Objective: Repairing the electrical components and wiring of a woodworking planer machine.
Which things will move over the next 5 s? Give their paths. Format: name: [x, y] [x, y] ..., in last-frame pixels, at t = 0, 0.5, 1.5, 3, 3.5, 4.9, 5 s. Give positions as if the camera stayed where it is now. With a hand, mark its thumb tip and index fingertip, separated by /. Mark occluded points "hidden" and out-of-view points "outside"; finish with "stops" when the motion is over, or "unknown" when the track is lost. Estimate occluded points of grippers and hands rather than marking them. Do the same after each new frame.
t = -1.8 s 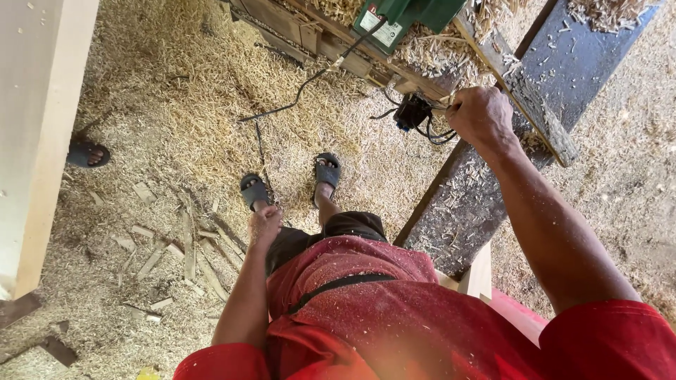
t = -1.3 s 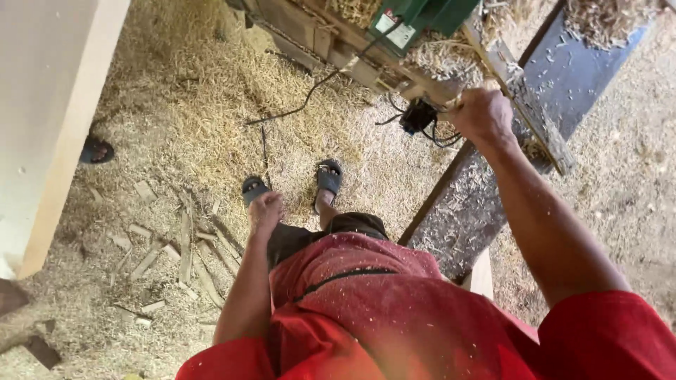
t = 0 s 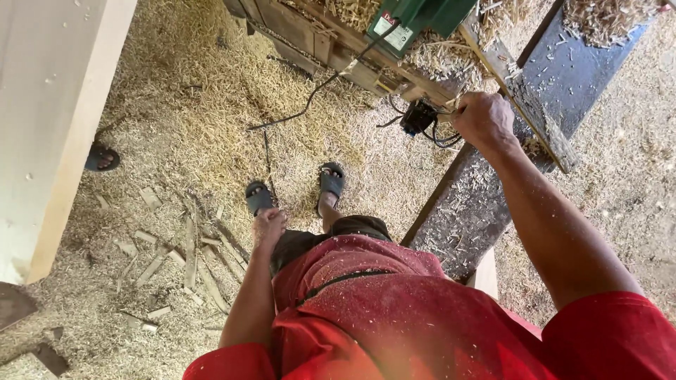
small green-handled screwdriver: [449, 112] [447, 113] [465, 131] [471, 118] [487, 128] [479, 120] [477, 120]
left hand: [283, 211]/[280, 210] [298, 209]/[297, 214] [271, 223]/[272, 223] [271, 203]/[267, 199] [438, 230]/[433, 196] [267, 240]/[258, 237] [269, 249]/[263, 249]
right hand: [456, 115]/[460, 114] [456, 120]/[462, 124] [470, 134]/[475, 133] [479, 125]/[481, 126] [504, 126]/[502, 139] [491, 128]/[485, 132] [491, 126]/[485, 130]

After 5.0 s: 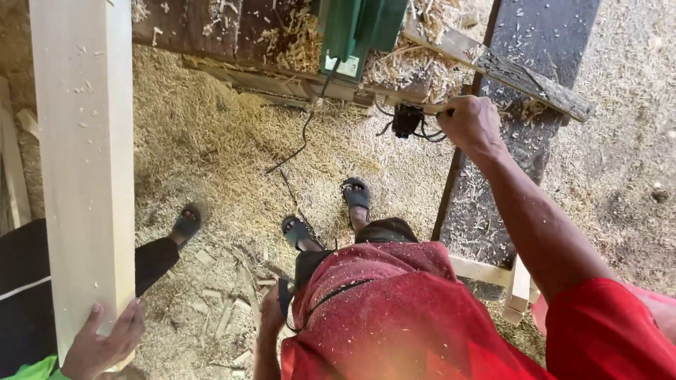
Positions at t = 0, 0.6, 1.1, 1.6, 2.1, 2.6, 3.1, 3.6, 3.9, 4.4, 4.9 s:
small green-handled screwdriver: [435, 112] [429, 113] [428, 114] [429, 117] [423, 119] [425, 114] [426, 113] [426, 113] [423, 115] stops
left hand: [293, 288]/[289, 288] [279, 275]/[273, 269] [287, 280]/[278, 272] [280, 273]/[276, 263] [277, 273]/[272, 262] [283, 273]/[275, 265] [282, 272]/[275, 262] [281, 279]/[278, 271] [282, 277]/[274, 268] [285, 277]/[281, 271] [284, 274]/[277, 265]
right hand: [450, 113]/[447, 118] [443, 113]/[442, 120] [441, 113]/[442, 118] [445, 115]/[441, 119] [437, 115]/[436, 123] [438, 113]/[442, 106] [431, 114]/[445, 108] [440, 112]/[446, 107] [438, 113]/[444, 108] [436, 113]/[443, 106] [432, 110]/[441, 107]

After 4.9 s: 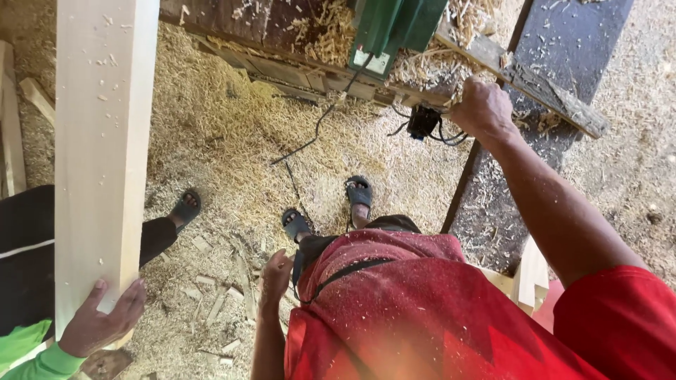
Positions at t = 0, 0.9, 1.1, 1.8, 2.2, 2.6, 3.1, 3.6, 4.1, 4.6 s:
small green-handled screwdriver: [447, 111] hidden hidden hidden [464, 114] [477, 95] [453, 103] [451, 111] [461, 106] [462, 94]
left hand: [289, 258]/[282, 248] [292, 267]/[289, 259] [315, 280]/[310, 274] [349, 295]/[344, 296] [327, 305]/[322, 306] [299, 293]/[295, 292] [274, 252]/[265, 245] [294, 170]/[289, 159] [265, 140]/[170, 138] [405, 141]/[401, 149]
right hand: [459, 103]/[467, 101] [450, 101]/[465, 96] [432, 108]/[439, 102] [439, 124]/[445, 116] [466, 103]/[475, 98] [481, 84]/[494, 78] [463, 95]/[471, 92] [452, 108]/[472, 100] [464, 96]/[485, 94] [484, 87]/[480, 85]

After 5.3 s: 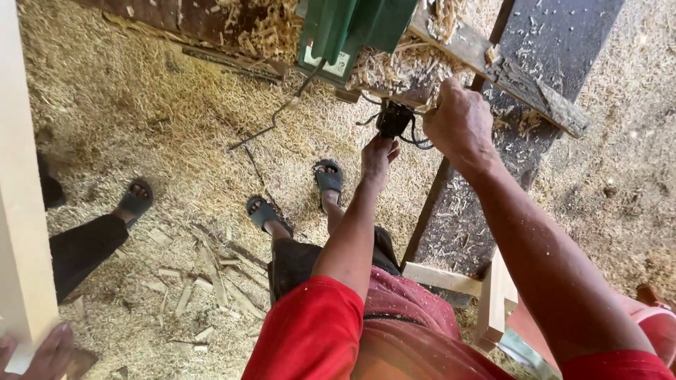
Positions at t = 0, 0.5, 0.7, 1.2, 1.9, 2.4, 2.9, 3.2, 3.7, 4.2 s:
small green-handled screwdriver: [423, 113] [423, 115] [422, 114] [428, 114] [436, 103] stops
left hand: [391, 136]/[394, 133] [392, 133]/[394, 135] [394, 142]/[395, 141] [247, 245]/[251, 240] [52, 331]/[70, 316] [53, 330]/[74, 317] [32, 330]/[67, 316] [38, 332]/[69, 318] [52, 334]/[74, 317] [51, 333]/[73, 317]
right hand: [444, 107]/[445, 104] [443, 110]/[444, 107] [440, 109]/[443, 108] [440, 97]/[451, 106] [455, 94]/[458, 92] [452, 95]/[458, 86] [450, 97]/[458, 85] [450, 95]/[459, 83] [449, 95]/[460, 85] [445, 97]/[461, 85]

